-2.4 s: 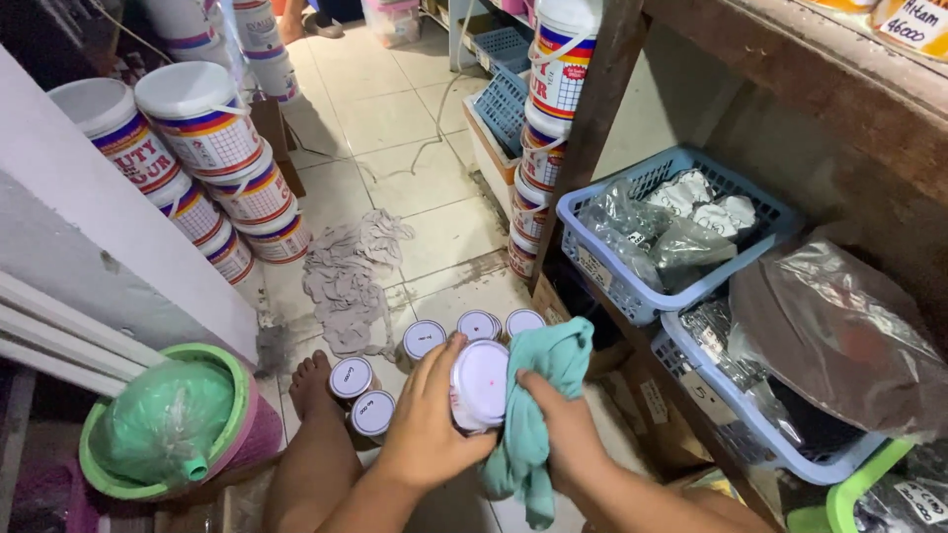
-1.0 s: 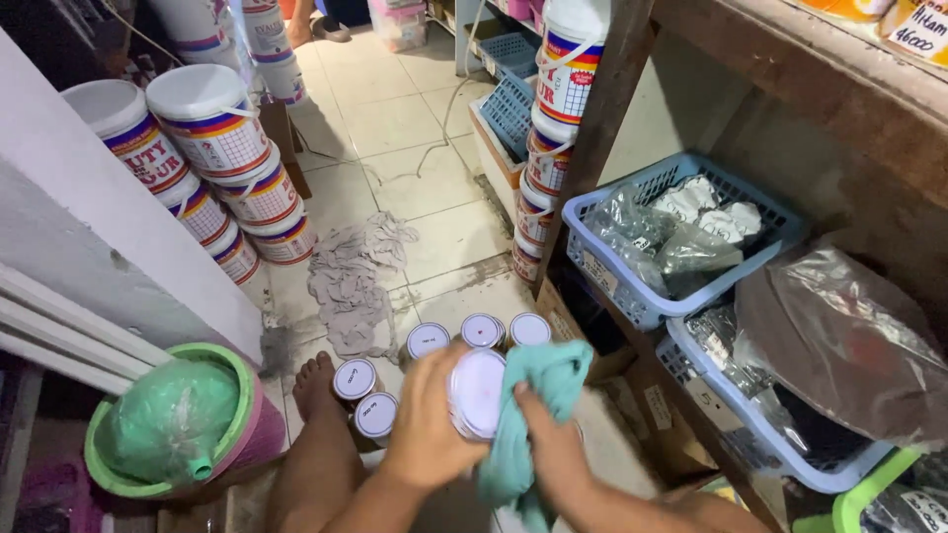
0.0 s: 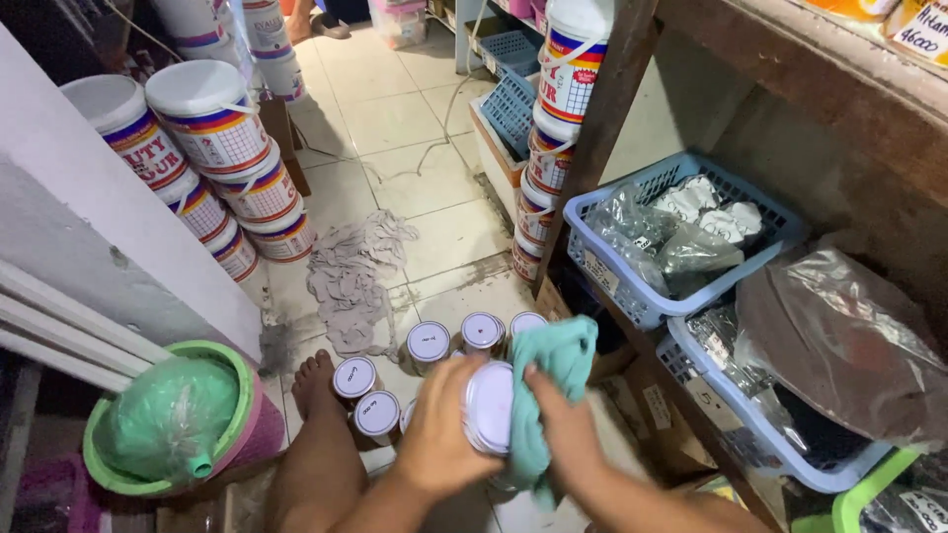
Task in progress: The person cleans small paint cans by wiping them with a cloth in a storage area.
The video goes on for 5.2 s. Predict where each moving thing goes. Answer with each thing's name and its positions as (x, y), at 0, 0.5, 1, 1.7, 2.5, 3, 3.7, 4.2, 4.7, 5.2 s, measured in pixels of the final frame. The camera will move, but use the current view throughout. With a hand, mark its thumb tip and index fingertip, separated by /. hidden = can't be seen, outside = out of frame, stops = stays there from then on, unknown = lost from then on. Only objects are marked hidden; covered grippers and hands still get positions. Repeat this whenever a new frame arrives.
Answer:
small white ABC paint can: (490, 407) (476, 400) (494, 423) (495, 424) (466, 404) (483, 423) (477, 398) (511, 348) (478, 363) (478, 443)
teal cloth: (545, 392) (527, 429) (541, 386) (540, 405) (532, 414) (535, 403) (529, 398) (554, 317) (539, 370) (529, 403)
left hand: (507, 448)/(481, 357) (493, 435)/(468, 349) (510, 475)/(488, 368) (514, 467)/(490, 372) (508, 479)/(458, 354) (529, 499)/(481, 371) (522, 460)/(473, 353) (550, 406)/(514, 308) (520, 412)/(475, 319) (523, 507)/(478, 387)
right hand: (536, 377)/(523, 382) (523, 402)/(509, 399) (533, 367)/(517, 361) (533, 376)/(515, 379) (522, 407)/(508, 397) (524, 381)/(510, 379) (523, 371)/(510, 378) (529, 298)/(539, 287) (526, 361)/(524, 350) (514, 384)/(499, 375)

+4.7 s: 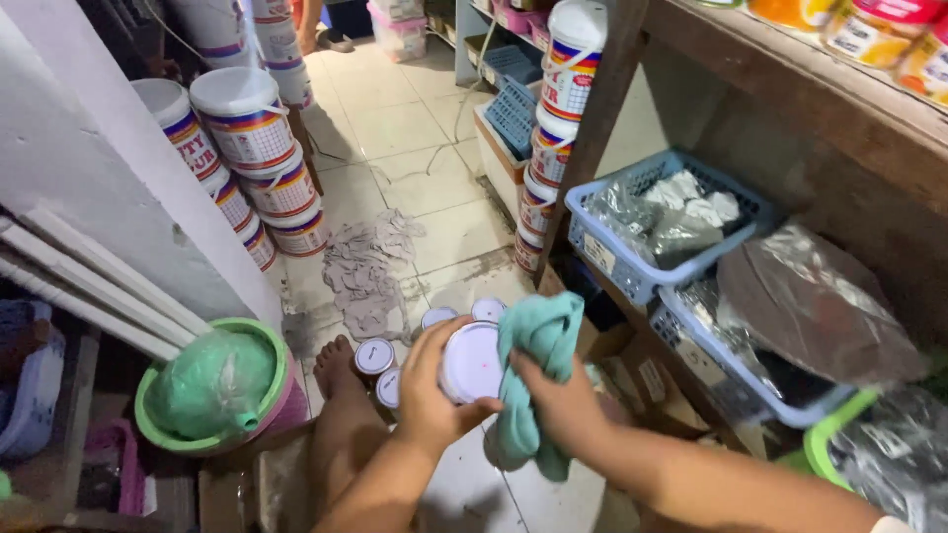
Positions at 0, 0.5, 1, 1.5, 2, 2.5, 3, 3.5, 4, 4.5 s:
small white ABC paint can: (471, 364) (473, 442) (453, 419) (431, 404) (468, 440) (445, 411) (456, 395) (445, 415) (449, 423) (441, 410)
teal cloth: (533, 370) (523, 403) (516, 391) (503, 426) (503, 377) (509, 406) (521, 412) (520, 393) (510, 403) (504, 424)
left hand: (513, 410)/(467, 322) (518, 502)/(472, 387) (492, 463)/(454, 372) (470, 446)/(416, 359) (514, 488)/(471, 390) (469, 438)/(442, 362) (461, 431)/(395, 349) (445, 429)/(429, 370) (421, 418)/(438, 373) (416, 422)/(413, 373)
right hand: (520, 362)/(518, 352) (508, 384)/(494, 377) (501, 387)/(489, 377) (491, 400)/(479, 393) (490, 369)/(475, 362) (500, 390)/(479, 389) (515, 375)/(487, 384) (507, 398)/(493, 375) (495, 400)/(483, 390) (498, 400)/(490, 385)

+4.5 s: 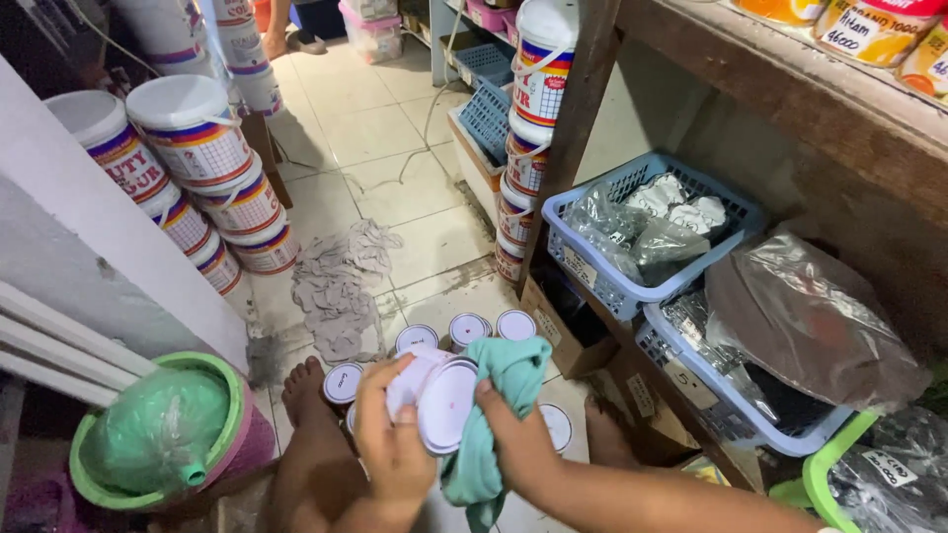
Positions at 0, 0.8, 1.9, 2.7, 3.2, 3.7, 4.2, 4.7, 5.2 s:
small white ABC paint can: (436, 397) (443, 425) (483, 447) (448, 420) (444, 401) (431, 396) (431, 381) (431, 383) (438, 389)
teal cloth: (493, 415) (509, 431) (527, 483) (524, 403) (514, 386) (497, 393) (502, 418) (501, 391) (508, 396)
left hand: (412, 408)/(409, 362) (417, 419)/(412, 367) (493, 514)/(448, 430) (419, 393)/(434, 360) (439, 416)/(432, 338) (421, 397)/(404, 359) (410, 386)/(399, 342) (411, 386)/(402, 349) (422, 393)/(413, 349)
right hand: (488, 391)/(479, 378) (507, 402)/(489, 390) (539, 385)/(508, 399) (513, 406)/(506, 391) (512, 365)/(495, 357) (498, 360)/(474, 355) (534, 413)/(517, 401) (509, 371)/(500, 354) (514, 386)/(503, 377)

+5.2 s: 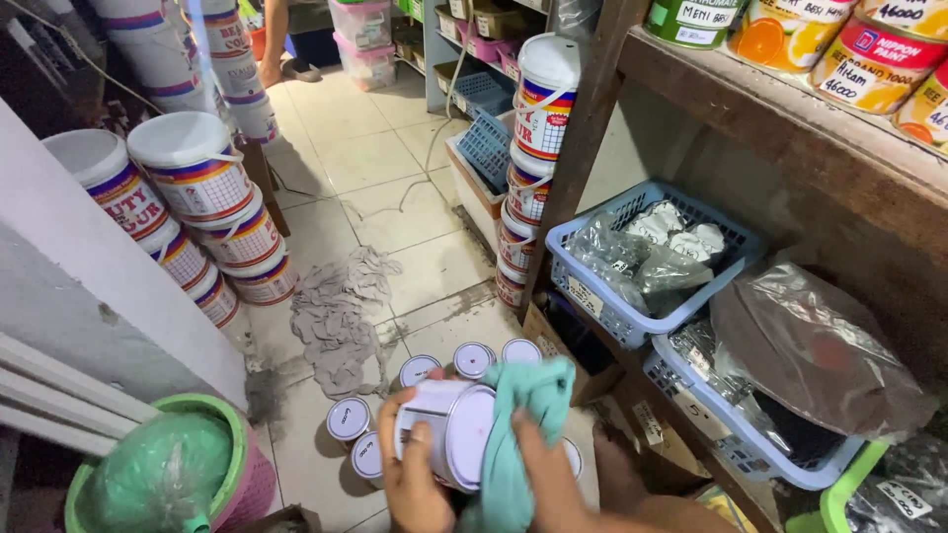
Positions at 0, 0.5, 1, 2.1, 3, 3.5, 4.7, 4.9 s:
small white ABC paint can: (447, 432) (438, 423) (447, 432) (439, 425) (461, 397) (475, 437) (455, 435) (454, 433)
teal cloth: (517, 429) (508, 439) (517, 422) (505, 461) (518, 444) (544, 404) (514, 457) (515, 456)
left hand: (432, 437)/(419, 391) (422, 437)/(403, 391) (435, 439)/(419, 392) (418, 432)/(407, 386) (471, 456)/(416, 363) (472, 448)/(467, 371) (440, 448)/(424, 387) (440, 445)/(422, 383)
right hand: (523, 420)/(510, 409) (506, 426)/(494, 411) (518, 406)/(505, 392) (502, 450)/(501, 433) (534, 415)/(514, 405) (540, 405)/(529, 379) (515, 434)/(496, 421) (516, 439)/(499, 438)

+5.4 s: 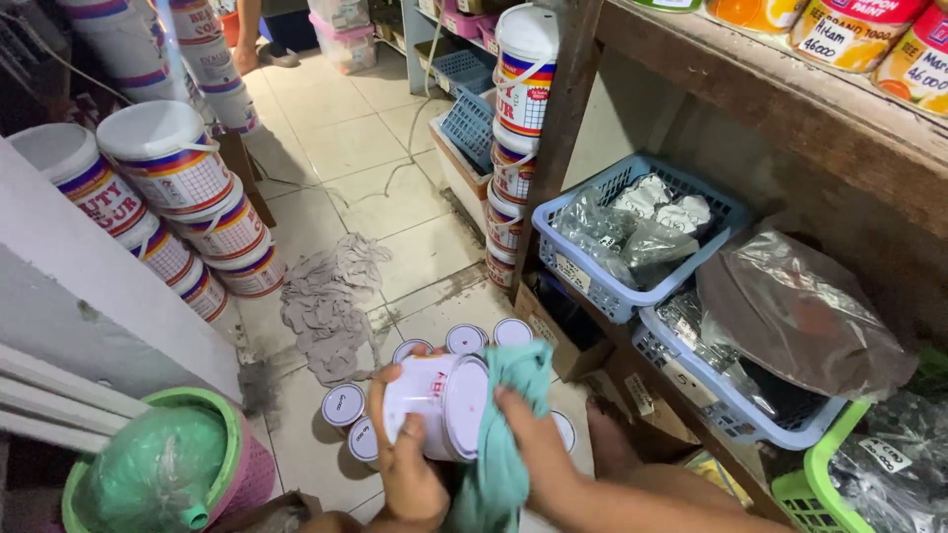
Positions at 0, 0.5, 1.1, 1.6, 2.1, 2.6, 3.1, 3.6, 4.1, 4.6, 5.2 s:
small white ABC paint can: (437, 406) (441, 408) (457, 417) (432, 397) (429, 397) (436, 400) (428, 395) (440, 410) (459, 422) (464, 411) (437, 386)
teal cloth: (507, 426) (505, 436) (518, 410) (489, 449) (490, 409) (495, 409) (491, 431) (492, 392) (487, 410) (493, 399) (559, 371)
left hand: (422, 425)/(400, 365) (427, 420)/(408, 368) (448, 429)/(430, 378) (418, 414)/(396, 360) (411, 403)/(404, 356) (416, 403)/(416, 350) (406, 396)/(405, 347) (415, 383)/(427, 353) (440, 393)/(460, 372) (443, 388)/(467, 366) (384, 361)/(414, 331)
right hand: (508, 398)/(485, 410) (504, 414)/(484, 430) (523, 378)/(496, 379) (522, 441)/(510, 421) (497, 395)/(495, 357) (504, 404)/(506, 382) (492, 400)/(501, 365) (493, 392)/(480, 351) (479, 518)/(447, 436) (477, 452)/(467, 416) (578, 325)/(552, 307)

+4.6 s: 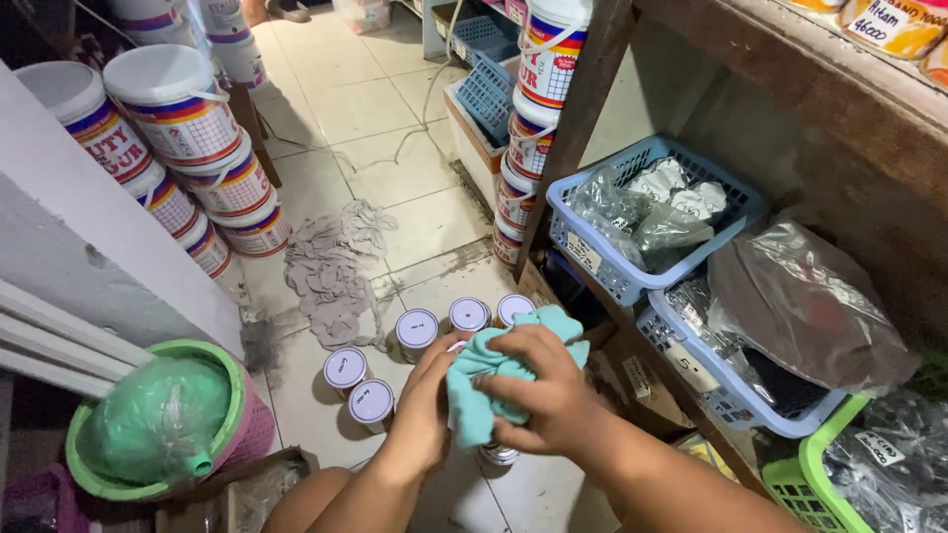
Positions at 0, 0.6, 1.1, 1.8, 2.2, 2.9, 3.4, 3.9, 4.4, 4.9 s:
small white ABC paint can: (471, 378) (447, 352) (488, 349) (492, 389) (463, 366) (441, 349) (425, 343) (447, 347) (426, 347) (444, 374)
teal cloth: (504, 367) (565, 346) (558, 343) (567, 374) (523, 368) (493, 346) (473, 355) (495, 343) (473, 365) (494, 366)
left hand: (453, 354)/(476, 335) (396, 324)/(426, 296) (492, 376)/(452, 324) (543, 421)/(475, 337) (483, 366)/(449, 335) (462, 355)/(426, 329) (451, 353)/(415, 321) (468, 355)/(432, 323) (449, 351)/(405, 329) (474, 368)/(434, 351)
right hand: (486, 418)/(477, 382) (588, 301)/(562, 283) (554, 315)/(552, 310) (544, 373)/(550, 344) (518, 381)/(514, 371) (485, 350)/(485, 340) (477, 363)/(478, 335) (493, 350)/(486, 341) (480, 357)/(471, 343) (487, 373)/(491, 350)

